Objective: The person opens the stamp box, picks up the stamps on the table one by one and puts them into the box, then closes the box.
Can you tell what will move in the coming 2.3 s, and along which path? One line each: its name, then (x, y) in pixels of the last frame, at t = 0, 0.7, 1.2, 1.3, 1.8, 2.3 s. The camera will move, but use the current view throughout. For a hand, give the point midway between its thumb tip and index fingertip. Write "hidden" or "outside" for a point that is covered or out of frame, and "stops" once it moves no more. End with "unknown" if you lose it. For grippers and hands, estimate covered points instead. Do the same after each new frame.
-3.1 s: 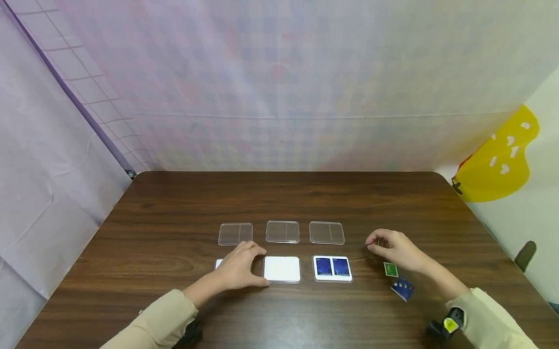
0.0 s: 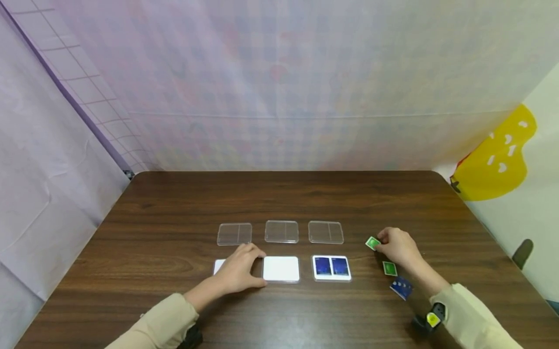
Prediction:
green stamp: (373, 243) (372, 243) (374, 244) (373, 243) (364, 242) (338, 243)
right hand: (382, 240) (381, 242) (382, 238) (382, 237) (372, 235) (348, 235)

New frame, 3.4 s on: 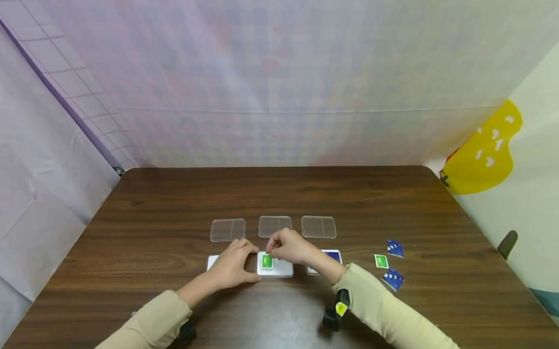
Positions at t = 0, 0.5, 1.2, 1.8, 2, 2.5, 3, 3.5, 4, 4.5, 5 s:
green stamp: (382, 261) (382, 261) (382, 261) (382, 261) (382, 261) (382, 261) (381, 261) (381, 261) (379, 257) (344, 248) (302, 250)
right hand: (278, 253) (278, 253) (278, 253) (335, 237) (363, 237) (393, 249) (388, 256) (387, 257) (387, 249) (353, 242) (313, 245)

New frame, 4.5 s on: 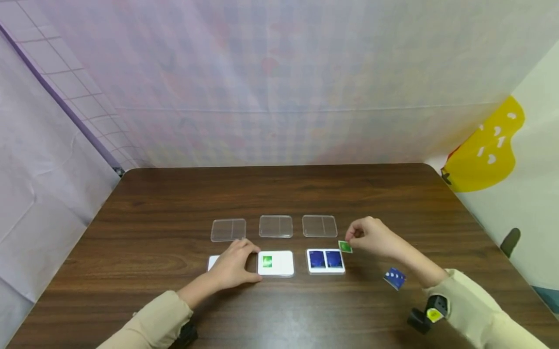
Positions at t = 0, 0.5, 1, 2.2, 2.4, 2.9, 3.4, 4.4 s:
green stamp: (345, 247) (302, 250) (283, 262) stops
left hand: (270, 261) (270, 262) (270, 262) (269, 262) (261, 261) (226, 264) stops
right hand: (354, 241) (314, 245) (295, 255) (298, 249) (316, 243) (381, 238) (401, 242) (404, 242)

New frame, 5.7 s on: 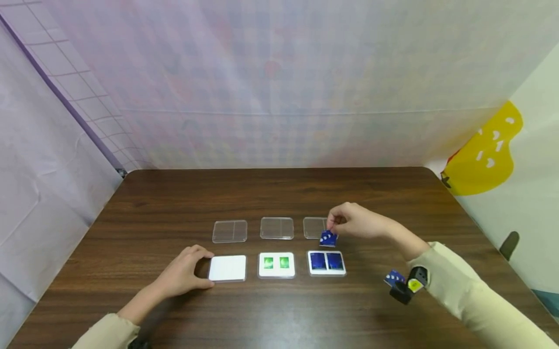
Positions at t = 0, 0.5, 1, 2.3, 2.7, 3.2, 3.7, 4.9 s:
blue stamp with white figures: (328, 238) (278, 243) (239, 251) (219, 266) stops
right hand: (337, 229) (289, 233) (252, 241) (232, 256) (232, 252) (273, 235) (334, 234) (402, 277)

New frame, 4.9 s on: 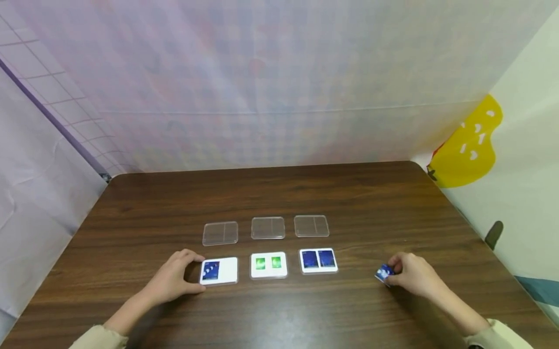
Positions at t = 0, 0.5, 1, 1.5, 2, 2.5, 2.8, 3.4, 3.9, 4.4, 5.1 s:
blue stamp with white figures: (384, 274) (385, 274) (369, 260) (328, 245) (286, 246) (253, 250) (238, 260) (228, 267) stops
right hand: (392, 271) (392, 266) (378, 251) (339, 235) (297, 236) (265, 240) (251, 249) (239, 257) (239, 257) (236, 240) (239, 229)

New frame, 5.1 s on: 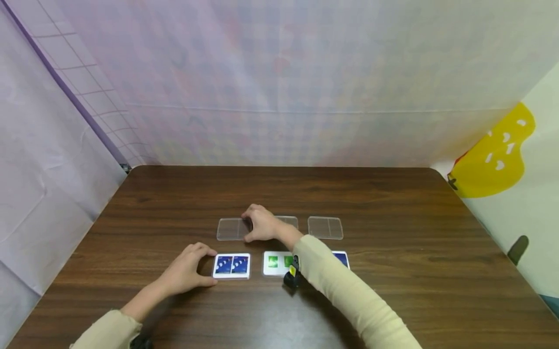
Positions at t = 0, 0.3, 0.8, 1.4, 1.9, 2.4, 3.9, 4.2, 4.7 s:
clear plastic box lid: (234, 229) (235, 231) (240, 237) (232, 263) (231, 266) (230, 267) (219, 260) stops
left hand: (227, 265) (227, 265) (227, 266) (227, 265) (227, 266) (227, 266) (275, 261) stops
right hand: (252, 226) (254, 229) (259, 235) (256, 261) (250, 264) (250, 265) (302, 221) (301, 224) (300, 227)

